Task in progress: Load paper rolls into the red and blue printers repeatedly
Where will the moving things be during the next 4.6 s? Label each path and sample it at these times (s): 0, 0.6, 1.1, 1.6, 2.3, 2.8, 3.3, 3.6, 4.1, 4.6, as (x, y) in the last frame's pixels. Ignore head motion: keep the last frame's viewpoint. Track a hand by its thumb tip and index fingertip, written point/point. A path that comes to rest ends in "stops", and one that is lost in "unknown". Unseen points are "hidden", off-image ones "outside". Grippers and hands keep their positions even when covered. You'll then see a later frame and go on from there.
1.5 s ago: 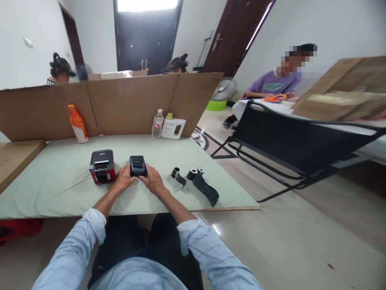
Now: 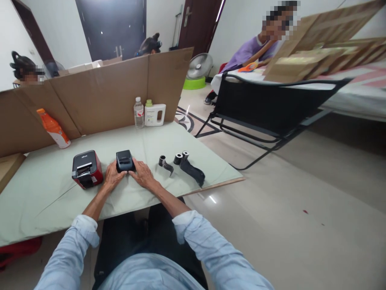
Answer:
red and black printer: (87, 169) (87, 169) (87, 169) (88, 171) (121, 165) stops
small blue printer: (125, 161) (142, 144) (147, 150) stops
left hand: (125, 171)/(120, 161) (143, 155)/(141, 149) (133, 164)/(136, 157) (91, 188)/(83, 174) (111, 180)/(108, 164) (113, 176)/(112, 168) stops
right hand: (130, 172)/(130, 158) (145, 153)/(147, 144) (136, 153)/(133, 143) (94, 183)/(93, 167) unknown

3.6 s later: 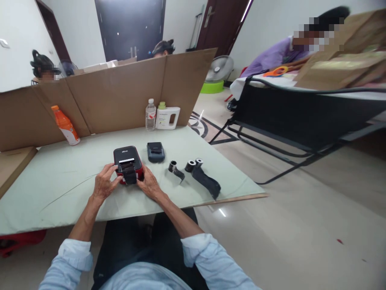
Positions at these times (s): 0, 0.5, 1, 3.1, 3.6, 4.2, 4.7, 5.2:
black paper roll: hidden hidden hidden (128, 169) (131, 167) (127, 167) (121, 161) (127, 147)
left hand: (120, 175)/(119, 167) (120, 175)/(119, 167) (120, 175)/(119, 167) (121, 171)/(121, 156) (123, 171)/(131, 166) outside (118, 168)/(119, 157) (133, 153)/(132, 149)

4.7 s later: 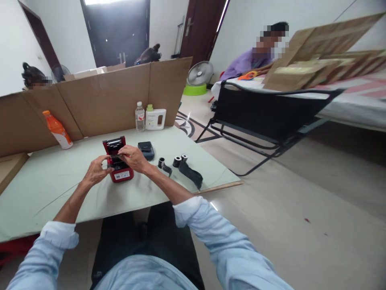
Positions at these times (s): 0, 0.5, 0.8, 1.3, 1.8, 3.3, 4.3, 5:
black paper roll: (115, 162) (119, 148) (149, 136) (192, 145) (187, 155) (186, 159) stops
black paper roll: (177, 162) (177, 162) (177, 162) (177, 162) (177, 162) (161, 154) (121, 160) (119, 166)
left hand: (112, 168)/(112, 158) (124, 153)/(124, 150) (148, 137)/(148, 137) (189, 143)/(197, 145) (189, 151)/(193, 152) (160, 153)/(167, 155) (115, 162)/(117, 160) (106, 151)/(105, 141)
right hand: (120, 155)/(116, 158) (124, 129)/(126, 135) (189, 125)/(187, 129) (233, 169)/(228, 171) (217, 181)/(211, 182) (163, 185)/(165, 172) (129, 158)/(121, 159) (127, 168)/(118, 167)

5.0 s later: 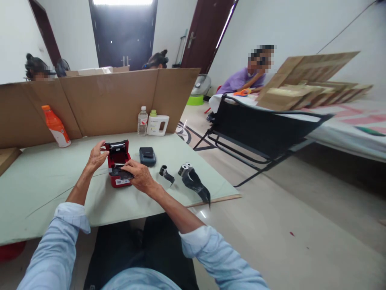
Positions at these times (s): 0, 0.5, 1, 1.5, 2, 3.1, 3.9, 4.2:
red and black printer: (119, 167) (120, 169) (120, 169) (119, 167) (121, 168) (121, 169) (113, 171) (91, 168)
left hand: (107, 152)/(106, 141) (109, 166)/(112, 158) (113, 178)/(113, 157) (116, 165)/(110, 146) (114, 169)/(114, 158) (117, 181)/(113, 166) (110, 184)/(104, 166) (90, 181)/(83, 164)
right hand: (128, 173)/(119, 171) (125, 180)/(117, 177) (123, 181)/(118, 178) (124, 179)/(117, 175) (125, 181)/(118, 179) (128, 180)/(127, 162) (118, 186)/(122, 164) (97, 185)/(103, 162)

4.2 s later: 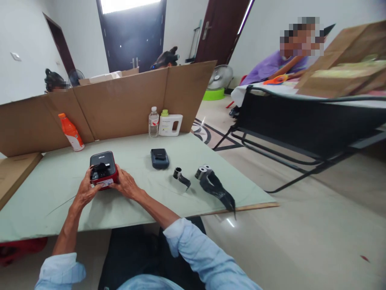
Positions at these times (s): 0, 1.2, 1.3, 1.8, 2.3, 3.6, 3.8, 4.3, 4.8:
small blue printer: (160, 159) (161, 152) (161, 152) (144, 164) (139, 172) stops
left hand: (103, 182)/(96, 165) (155, 166)/(153, 155) (158, 162)/(157, 155) (140, 175)/(140, 166) (135, 184)/(130, 166) (133, 171)/(133, 161) (133, 168)/(134, 161) (134, 172)/(137, 170) (136, 175)/(137, 172)
right hand: (109, 186)/(115, 163) (155, 156)/(164, 147) (156, 156)/(166, 148) (142, 170)/(148, 158) (139, 183)/(145, 166) (141, 184)/(144, 168) (142, 184)/(144, 167) (141, 183)/(144, 167) (140, 177)/(139, 166)

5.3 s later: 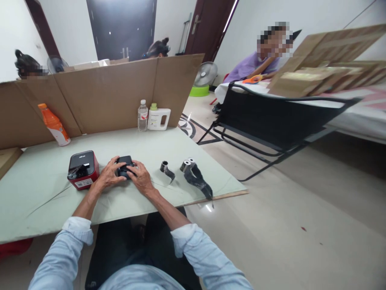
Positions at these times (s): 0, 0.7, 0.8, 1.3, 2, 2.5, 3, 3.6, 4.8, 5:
left hand: (125, 179)/(125, 164) (126, 179)/(121, 162) (125, 178)/(121, 163) (125, 179)/(122, 166) (122, 179)/(121, 167) (116, 168)/(118, 164) (117, 165)/(118, 158) (117, 166)/(118, 157) (119, 155)/(119, 153) (119, 165)/(122, 155)
right hand: (128, 172)/(125, 167) (129, 171)/(126, 165) (129, 172)/(127, 163) (128, 172)/(128, 162) stops

